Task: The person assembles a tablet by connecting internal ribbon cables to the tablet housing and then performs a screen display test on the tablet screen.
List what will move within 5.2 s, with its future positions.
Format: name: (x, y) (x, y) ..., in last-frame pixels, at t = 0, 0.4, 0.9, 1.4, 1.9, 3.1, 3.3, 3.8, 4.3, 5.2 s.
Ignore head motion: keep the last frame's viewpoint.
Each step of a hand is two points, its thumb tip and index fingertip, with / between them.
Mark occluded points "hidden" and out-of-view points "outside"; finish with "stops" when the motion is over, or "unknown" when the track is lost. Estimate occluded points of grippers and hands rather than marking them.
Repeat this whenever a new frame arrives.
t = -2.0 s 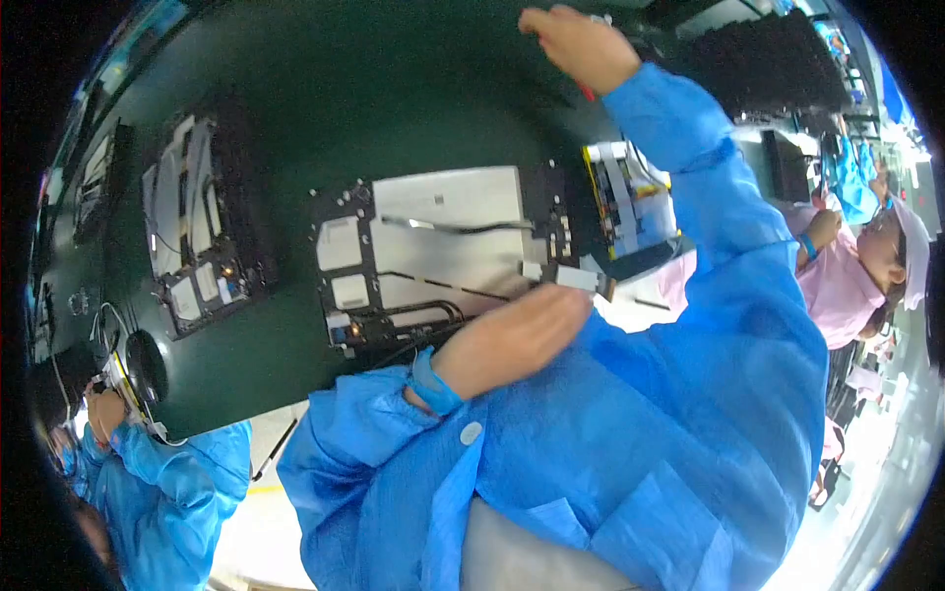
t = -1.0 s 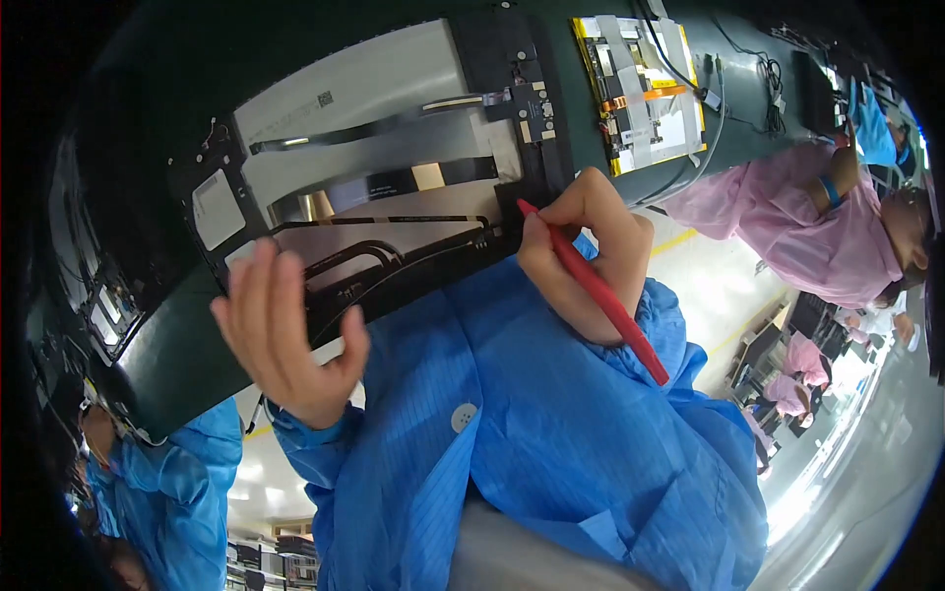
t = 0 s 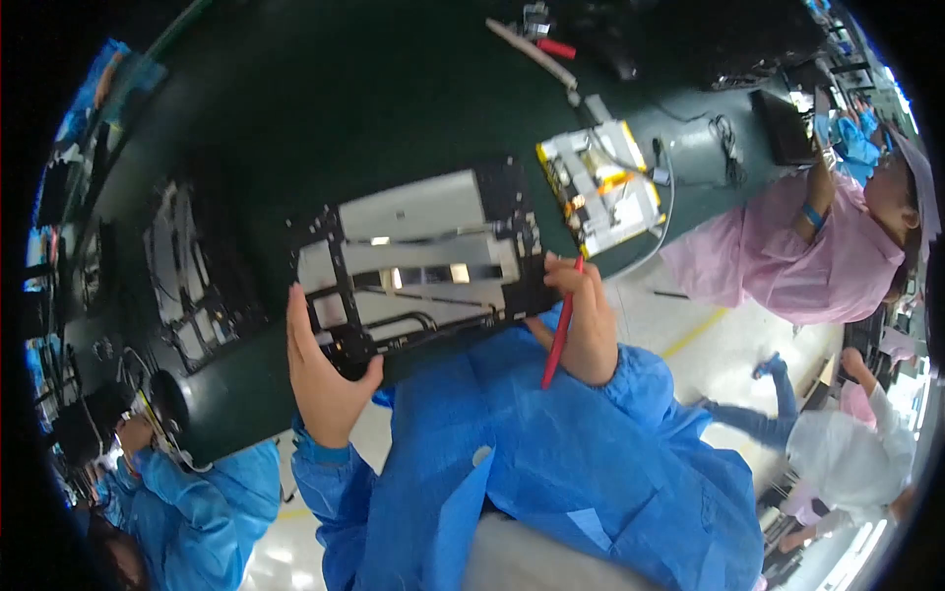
black tablet screen assembly with ribbon cables: (418, 263) (382, 186) (341, 34) (231, 72) stops
black tablet screen assembly with ribbon cables: (192, 273) (192, 273) (192, 273) (192, 273) (215, 259) (340, 219) (418, 260) (415, 262) (426, 253) (345, 286)
red plastic pry stick: (563, 322) (612, 113) (576, 67) (508, 70) (462, 62) stops
left hand: (367, 357)/(298, 289) (360, 274)/(261, 224) (321, 89)/(244, 70) (340, 85)/(285, 50) (169, 329)/(178, 316) (344, 349)/(328, 292) (434, 362)/(460, 318) (377, 302)/(366, 249) (355, 340)/(314, 260) (328, 449)/(305, 345)
right hand: (535, 317)/(553, 278) (592, 116)/(599, 72) (568, 50)/(556, 31) (511, 55)/(472, 40) (244, 233)/(247, 195) (293, 131)/(327, 114) (348, 173)/(366, 171) (482, 352)/(460, 317) (373, 313)/(366, 266) (308, 361)/(280, 254)

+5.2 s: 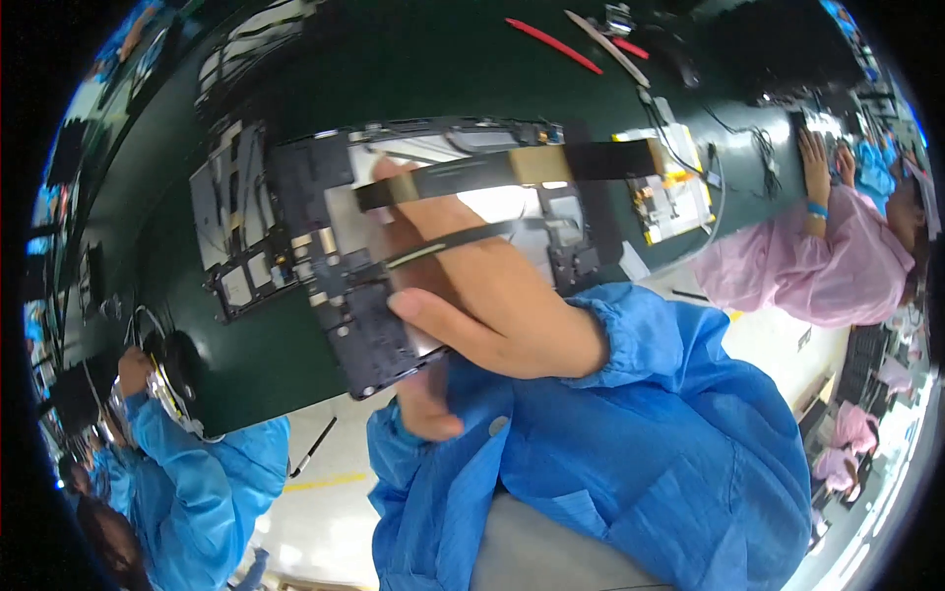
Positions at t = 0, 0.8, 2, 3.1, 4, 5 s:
black tablet screen assembly with ribbon cables: (436, 236) (521, 206) (513, 198) stops
left hand: (403, 412)/(379, 296) (557, 303)/(590, 248) (609, 187)/(601, 196) (631, 192)/(633, 197) unknown
right hand: (407, 308)/(390, 186) (671, 167)/(601, 151) (652, 223)/(664, 169) (657, 208)/(660, 201) (654, 202)/(655, 183) (652, 201)/(654, 184)

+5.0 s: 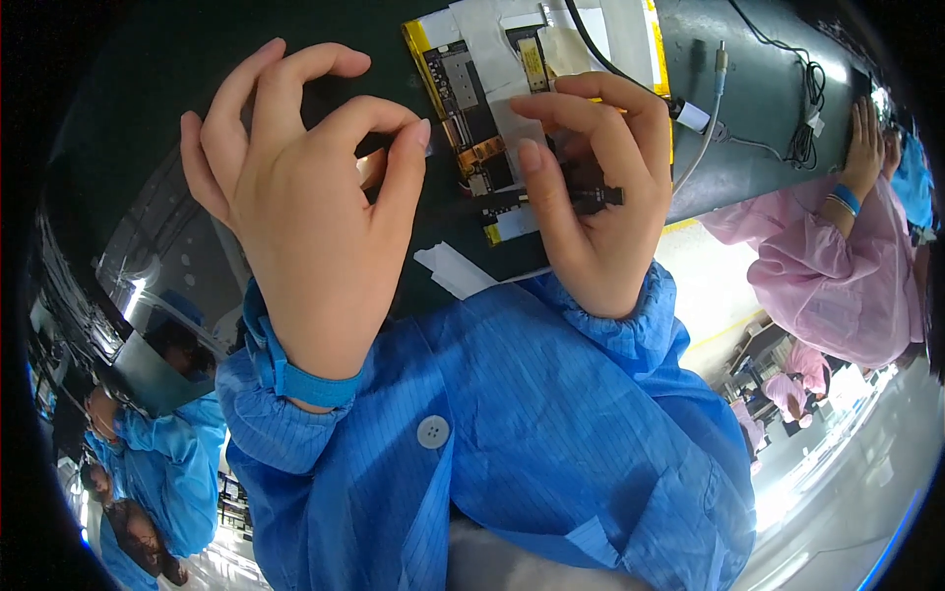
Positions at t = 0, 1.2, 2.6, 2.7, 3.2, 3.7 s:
left hand: (404, 133)/(389, 131) (499, 185)/(537, 133) (442, 166)/(447, 147) (440, 164)/(444, 145) (442, 162)/(443, 148) (440, 162)/(437, 149)
right hand: (523, 151)/(528, 117) (600, 199)/(617, 155) (541, 153)/(543, 135) (558, 158)/(567, 138) (524, 184)/(522, 150) (519, 190)/(506, 152)

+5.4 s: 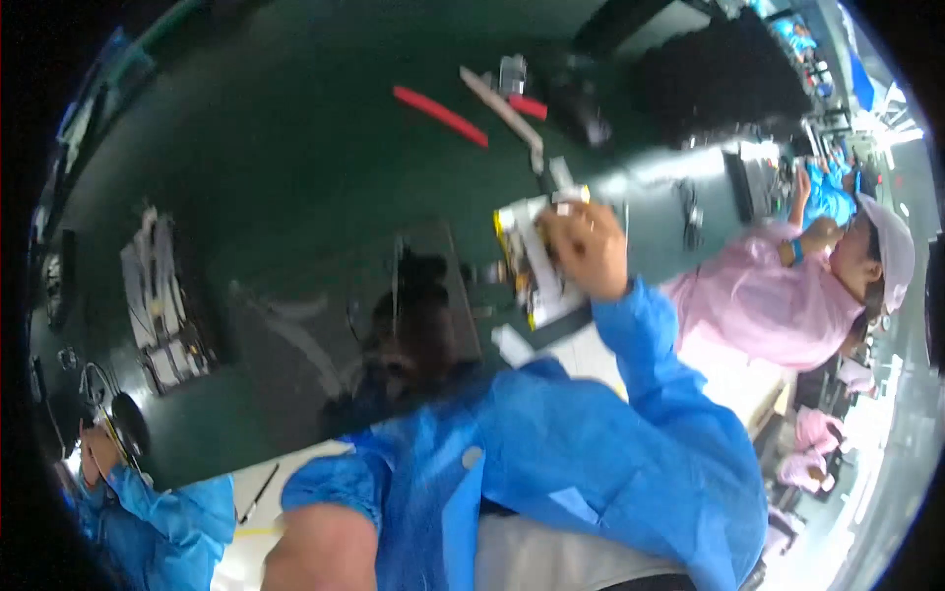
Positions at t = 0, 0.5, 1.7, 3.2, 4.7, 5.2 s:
black tablet screen assembly with ribbon cables: (359, 328) (359, 328) (359, 328) (367, 332) (382, 322) (370, 338)
left hand: (421, 514)/(440, 437) (194, 569)/(170, 567) (274, 379)/(267, 349) (319, 402)/(258, 356) (316, 403)/(246, 363) (240, 298)/(240, 291)
right hand: (564, 233)/(553, 219) (571, 234)/(557, 222) (593, 239)/(582, 218) (455, 375)/(421, 369) (455, 359)/(424, 358) (466, 335)/(436, 324)

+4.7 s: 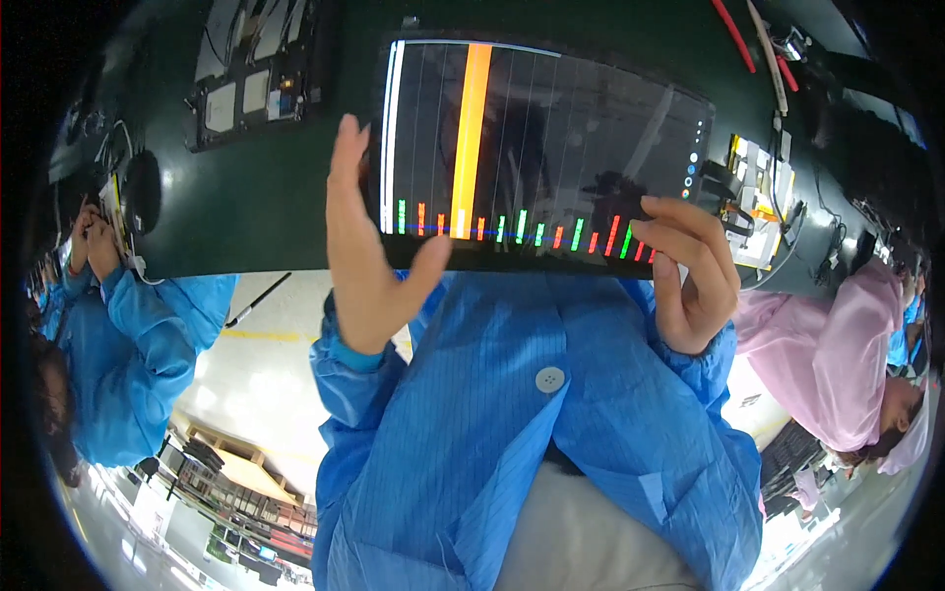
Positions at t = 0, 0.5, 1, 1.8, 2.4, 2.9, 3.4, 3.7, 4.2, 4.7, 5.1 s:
black tablet screen assembly with ribbon cables: (539, 158) (533, 168) (524, 173) (519, 182) (521, 164) (528, 153) (536, 161) (536, 161) (536, 161) (535, 176) (545, 152)
clear protective screen film: (539, 158) (554, 155) (572, 149) (521, 207) (572, 234) (596, 288) (605, 268) (563, 193) (642, 191) (651, 215) (674, 194)
left hand: (432, 220)/(359, 126) (387, 40)/(389, 34) (405, 186)/(426, 195) (266, 169)/(337, 100) (226, 144)/(311, 72) (213, 156)/(319, 53) (269, 143)/(309, 55) (459, 210)/(427, 117) (452, 255)/(431, 182) (372, 188)/(363, 115) (303, 203)/(332, 125)
right hand: (660, 249)/(643, 231) (696, 234)/(691, 204) (687, 184)/(723, 118) (653, 240)/(663, 243) (608, 365)/(610, 343) (571, 459)/(563, 422) (619, 400)/(618, 377) (732, 254)/(726, 230) (726, 268)/(717, 258) (728, 214)/(726, 209) (769, 215)/(772, 211)

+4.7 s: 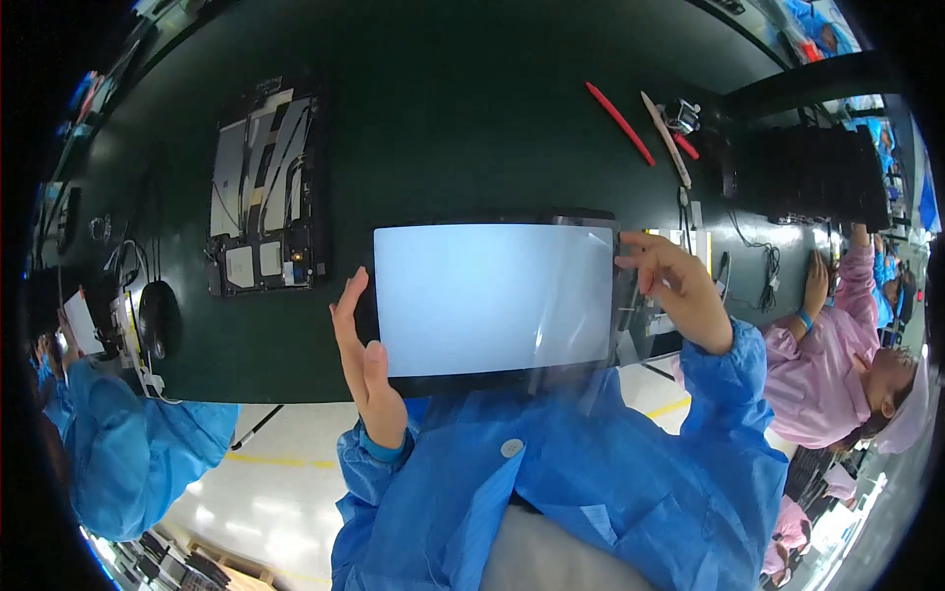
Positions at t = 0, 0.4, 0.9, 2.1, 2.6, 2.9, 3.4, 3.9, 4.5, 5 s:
clear protective screen film: (591, 310) (606, 288) (589, 296) hidden hidden hidden hidden hidden hidden hidden
white USB cable: (724, 306) (724, 306) (724, 306) (724, 306) (724, 306) (724, 306) (729, 301) (639, 298) (731, 370) (654, 317)
left hand: (377, 336)/(360, 277) (330, 349)/(341, 288) (327, 370)/(339, 299) (402, 334)/(405, 321) (378, 344)/(319, 315) (472, 330)/(478, 290) (597, 280)/(604, 233) (591, 226)/(586, 203) (577, 345)/(595, 255) (470, 354)/(456, 292)
right hand: (653, 290)/(648, 288) (687, 278)/(686, 275) (680, 275)/(673, 271) (598, 244)/(576, 228) (476, 215)/(468, 190) (718, 247)/(702, 233) (712, 309)/(726, 305) (646, 322)/(640, 299) (789, 380)/(788, 362) (639, 316)/(651, 296)

